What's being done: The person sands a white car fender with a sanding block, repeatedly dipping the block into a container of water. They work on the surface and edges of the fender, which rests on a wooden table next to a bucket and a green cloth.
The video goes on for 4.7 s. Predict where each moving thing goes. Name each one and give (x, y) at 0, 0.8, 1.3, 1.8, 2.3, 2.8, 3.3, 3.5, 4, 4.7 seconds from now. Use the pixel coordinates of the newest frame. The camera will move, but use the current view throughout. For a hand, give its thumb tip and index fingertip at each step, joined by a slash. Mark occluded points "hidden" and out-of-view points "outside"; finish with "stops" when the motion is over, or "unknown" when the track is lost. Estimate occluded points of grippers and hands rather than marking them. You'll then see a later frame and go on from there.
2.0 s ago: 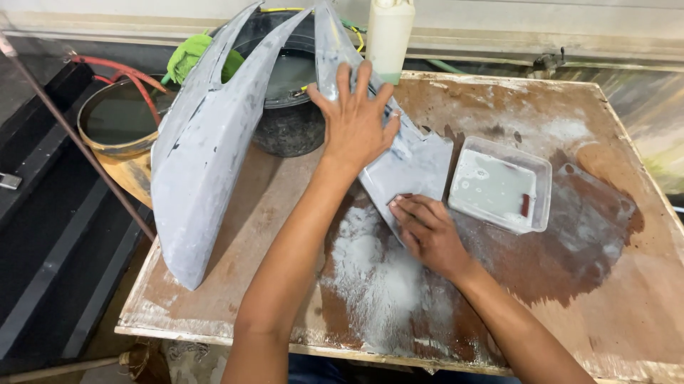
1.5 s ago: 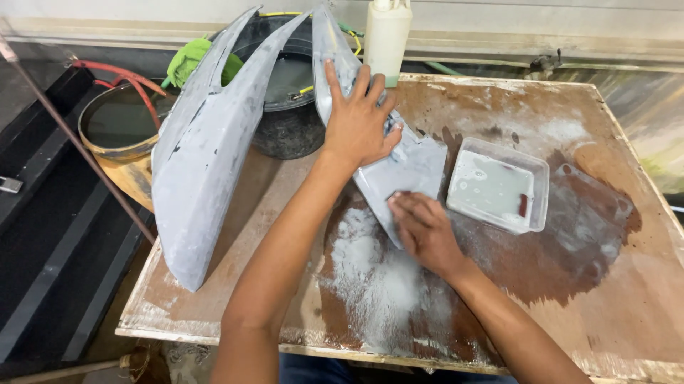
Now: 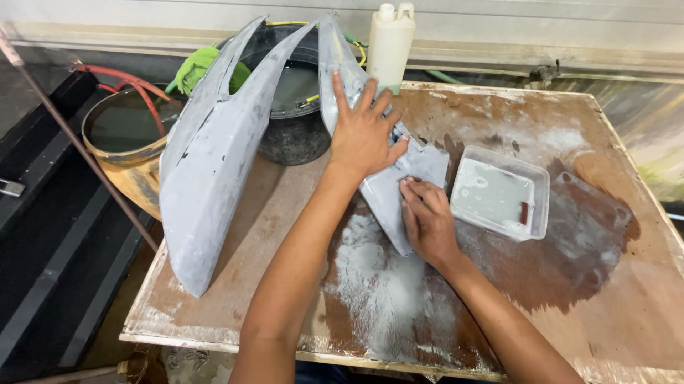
small dark red sanding block: (408, 183) (401, 201) (411, 182) (406, 195) (404, 183) (405, 179) (407, 187) (410, 200) (405, 184) (412, 202)
right hand: (402, 202)/(398, 182) (397, 224)/(391, 203) (404, 201)/(402, 179) (397, 219)/(394, 197) (394, 206)/(395, 179) (387, 212)/(397, 179) (394, 221)/(401, 186) (398, 231)/(403, 197) (392, 218)/(400, 181) (400, 238)/(407, 201)

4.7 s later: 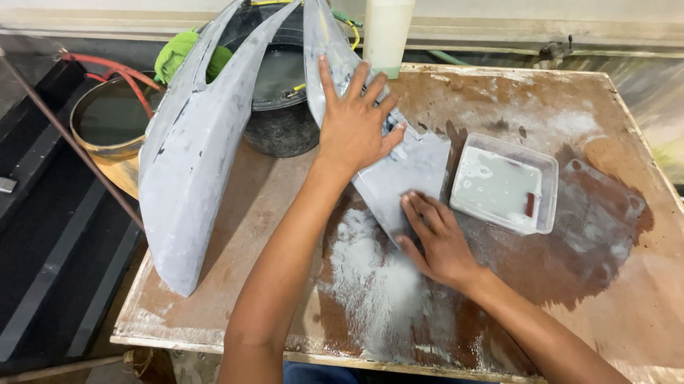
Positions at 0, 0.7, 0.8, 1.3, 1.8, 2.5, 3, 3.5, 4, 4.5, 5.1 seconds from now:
grey primed fender panel with dark patches: (374, 125) (374, 127) (373, 125) (370, 123) (369, 123) (371, 124) (370, 122) (371, 124) (364, 122) (355, 124) (383, 127)
grey primed fender panel with forked tip: (196, 142) (196, 142) (196, 142) (196, 142) (196, 142) (196, 142) (196, 142) (196, 142) (196, 142) (184, 132) (224, 94)
small dark red sanding block: (409, 199) (402, 177) (401, 176) (401, 178) (404, 187) (411, 211) (451, 176) (471, 164) (432, 111) (418, 115) (448, 146)
left hand: (405, 124)/(390, 95) (402, 122)/(388, 92) (402, 121)/(388, 92) (396, 128)/(389, 96) (396, 125)/(389, 95) (393, 121)/(389, 96) (392, 136)/(391, 101) (382, 127)/(329, 74) (369, 124)/(305, 77) (247, 95)/(207, 57) (290, 57)/(279, 0)
right hand: (398, 238)/(404, 198) (388, 215)/(394, 178) (388, 216)/(393, 179) (389, 217)/(394, 180) (394, 225)/(397, 186) (422, 235)/(408, 214) (451, 184)/(445, 171) (461, 169)/(462, 151) (392, 147)/(406, 117) (384, 152)/(401, 141) (405, 176)/(429, 170)

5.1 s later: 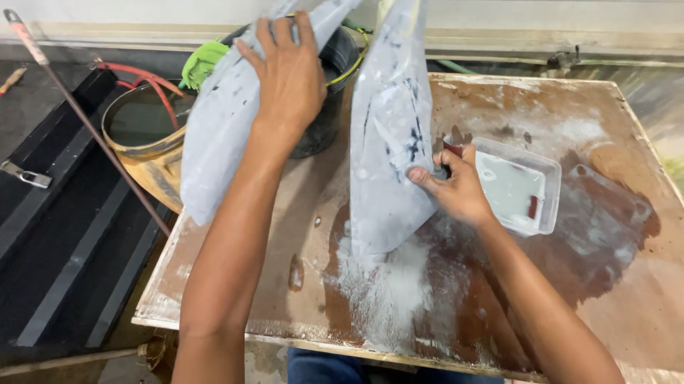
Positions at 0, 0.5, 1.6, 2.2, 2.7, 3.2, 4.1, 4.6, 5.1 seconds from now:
grey primed fender panel with dark patches: (391, 130) (397, 147) (398, 152) (395, 148) (396, 148) (394, 146) (386, 149) (386, 145) (390, 149)
grey primed fender panel with forked tip: (246, 96) (266, 93) (242, 97) stops
small dark red sanding block: (453, 148) (457, 167) (494, 174) (413, 190) (396, 213) (398, 210) (403, 205) (394, 202) (400, 200)
left hand: (305, 65)/(297, 14) (324, 75)/(336, 30) (416, 141)/(407, 91) (396, 147)/(363, 96) (394, 159)/(375, 113) (398, 160)/(390, 96) (408, 115)/(392, 63) (409, 114)/(385, 58) (423, 123)/(395, 65)
right hand: (411, 176)/(435, 171) (413, 186)/(437, 193) (491, 186)/(503, 155) (431, 221)/(401, 188) (401, 233)/(386, 218) (402, 225)/(385, 211) (407, 222)/(393, 204) (400, 219)/(384, 200) (405, 223)/(393, 199)

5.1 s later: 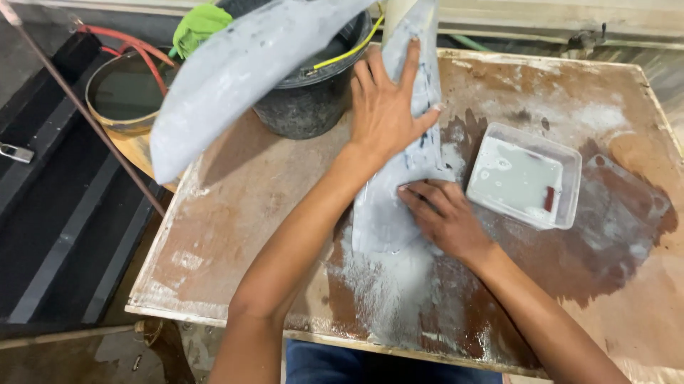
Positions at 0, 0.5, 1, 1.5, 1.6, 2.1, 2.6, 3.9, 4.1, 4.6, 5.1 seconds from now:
small dark red sanding block: (408, 190) (396, 204) (398, 196) (400, 185) (390, 206) (397, 187) (403, 182) (397, 190) (397, 194) (395, 206) (401, 175)
left hand: (438, 106)/(413, 38) (433, 114)/(427, 54) (428, 116)/(425, 60) (424, 122)/(419, 65) (422, 121)/(417, 65) (421, 122)/(413, 67) (408, 129)/(377, 71) (389, 137)/(373, 90) (389, 137)/(373, 90) (386, 137)/(372, 91) (383, 140)/(368, 96)
right hand: (413, 214)/(401, 188) (400, 224)/(384, 203) (399, 216)/(386, 195) (400, 206)/(387, 188) (400, 236)/(383, 212) (395, 209)/(385, 188) (402, 206)/(390, 184) (401, 211)/(386, 196) (398, 215)/(383, 199) (400, 228)/(386, 215) (403, 194)/(387, 178)

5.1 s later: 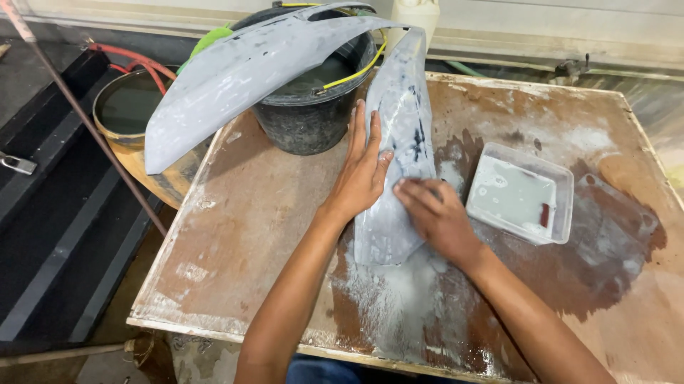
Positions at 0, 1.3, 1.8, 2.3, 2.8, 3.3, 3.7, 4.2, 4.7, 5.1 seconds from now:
small dark red sanding block: (406, 186) (403, 194) (404, 195) (398, 203) (395, 187) (393, 186) (395, 185) (394, 200) stops
left hand: (389, 152)/(376, 110) (397, 242)/(371, 201) (378, 220)/(364, 186) (377, 228)/(357, 185) stops
right hand: (407, 204)/(393, 188) (406, 211)/(392, 199) (405, 210)/(395, 199) (402, 220)/(390, 208) (397, 206)/(386, 190) (396, 206)/(383, 189) (397, 204)/(385, 188) (398, 218)/(385, 203) (400, 221)/(388, 202) (403, 221)/(389, 203)

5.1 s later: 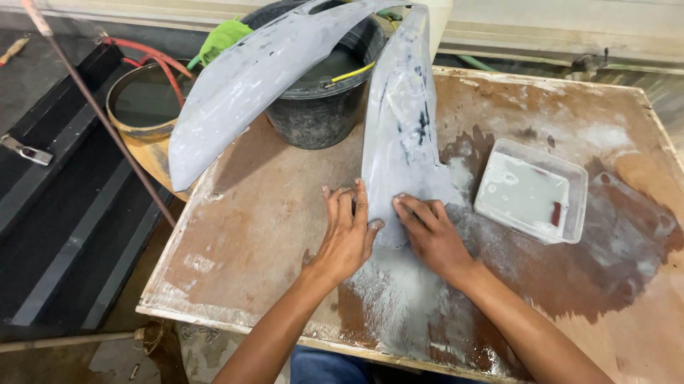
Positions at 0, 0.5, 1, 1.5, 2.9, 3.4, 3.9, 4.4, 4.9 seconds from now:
small dark red sanding block: (401, 199) (399, 192) (397, 174) (397, 172) (396, 171) (395, 182) (389, 201) (385, 202) (390, 182)
left hand: (383, 223)/(361, 181) (384, 221)/(362, 180) (383, 223)/(362, 181) (383, 222)/(362, 180) (383, 224)/(362, 180) (381, 226)/(361, 181) (379, 233)/(361, 183) (379, 242)/(360, 185) (379, 244)/(360, 187)
right hand: (407, 218)/(393, 200) (406, 211)/(392, 194) (405, 194)/(388, 174) (406, 193)/(388, 173) (405, 195)/(384, 177) (402, 203)/(385, 185) (403, 220)/(380, 208) (399, 220)/(383, 210) (406, 198)/(386, 188)

